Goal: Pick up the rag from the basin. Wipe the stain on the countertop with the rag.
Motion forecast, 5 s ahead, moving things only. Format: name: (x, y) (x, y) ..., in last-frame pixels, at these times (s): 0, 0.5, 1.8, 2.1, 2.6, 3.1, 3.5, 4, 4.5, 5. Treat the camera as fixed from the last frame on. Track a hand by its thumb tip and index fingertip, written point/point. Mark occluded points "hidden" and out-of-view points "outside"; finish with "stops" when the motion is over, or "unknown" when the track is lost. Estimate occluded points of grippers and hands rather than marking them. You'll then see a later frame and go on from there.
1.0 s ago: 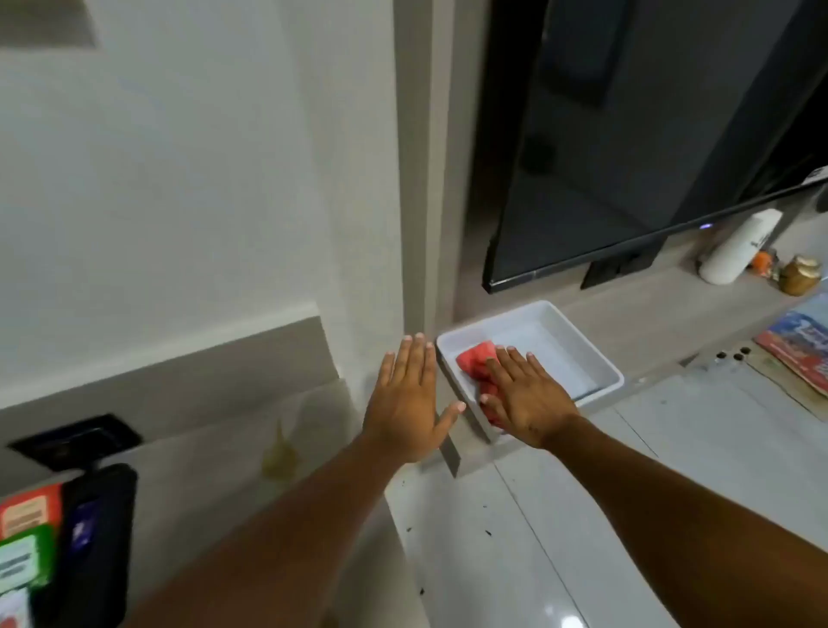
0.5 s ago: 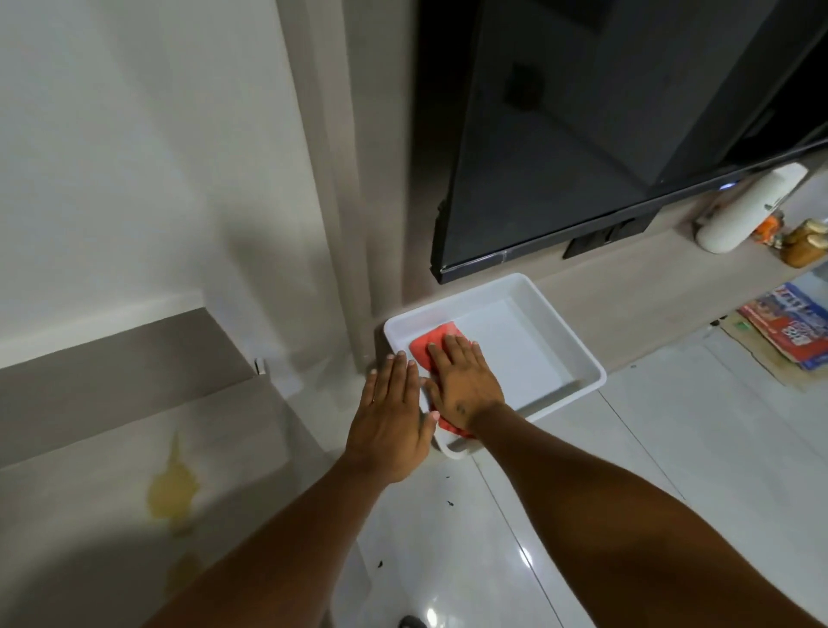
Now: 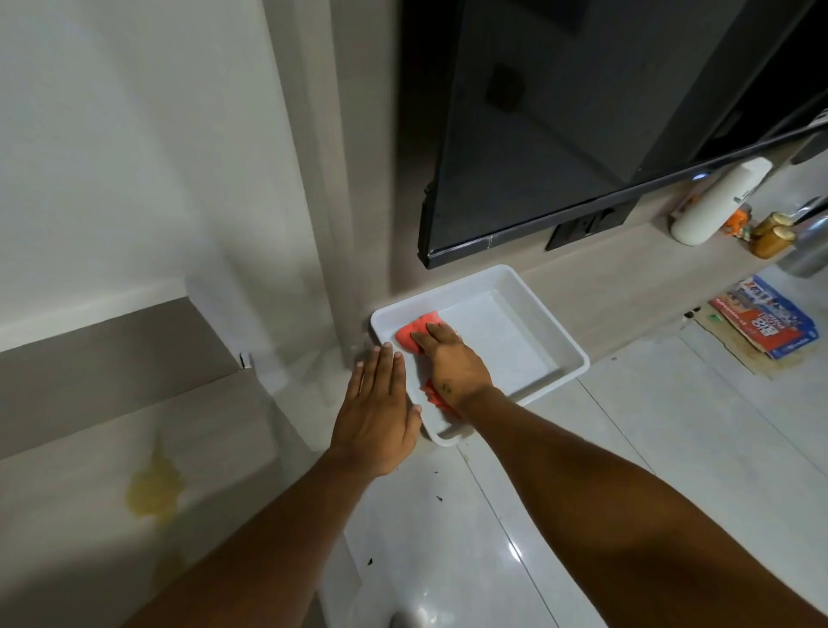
red rag: (427, 352) (307, 480) (257, 627) outside (256, 516) (213, 447) (179, 453) (97, 475) (52, 488) (41, 492)
left hand: (419, 404)/(396, 353) (269, 566)/(237, 481) outside outside outside outside outside outside outside outside
right hand: (428, 364)/(414, 329) (329, 542)/(291, 449) (225, 619)/(242, 563) outside/(249, 574) (228, 509)/(231, 467) (181, 449)/(177, 419) (145, 457)/(139, 427) (67, 484)/(49, 467) (9, 505)/outside outside

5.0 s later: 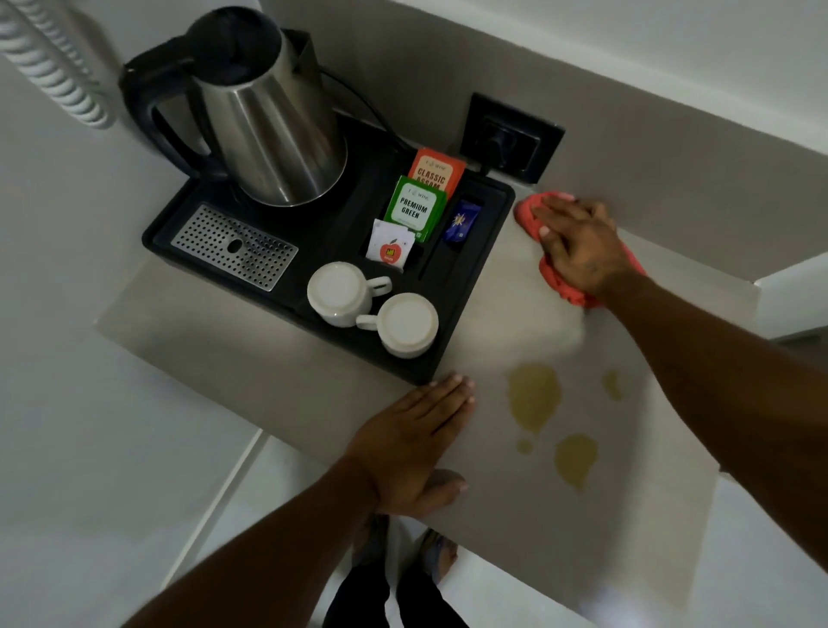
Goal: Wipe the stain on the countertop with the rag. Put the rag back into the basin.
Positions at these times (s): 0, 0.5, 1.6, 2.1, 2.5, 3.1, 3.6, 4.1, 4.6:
red rag: (572, 246) (558, 265) (553, 407) (560, 377) (559, 418) (563, 529) (616, 528) outside outside
left hand: (463, 475)/(468, 392) (463, 474)/(468, 392) (461, 475)/(461, 396) (455, 476)/(453, 400) (395, 504)/(384, 422) (470, 508)/(462, 411) (426, 482)/(408, 397) (813, 534)/(785, 437) outside
right hand: (548, 227)/(540, 208) (534, 252)/(522, 232) (524, 399)/(503, 374) (532, 356)/(523, 323) (533, 393)/(527, 359) (522, 510)/(518, 468) (594, 486)/(598, 448) outside outside

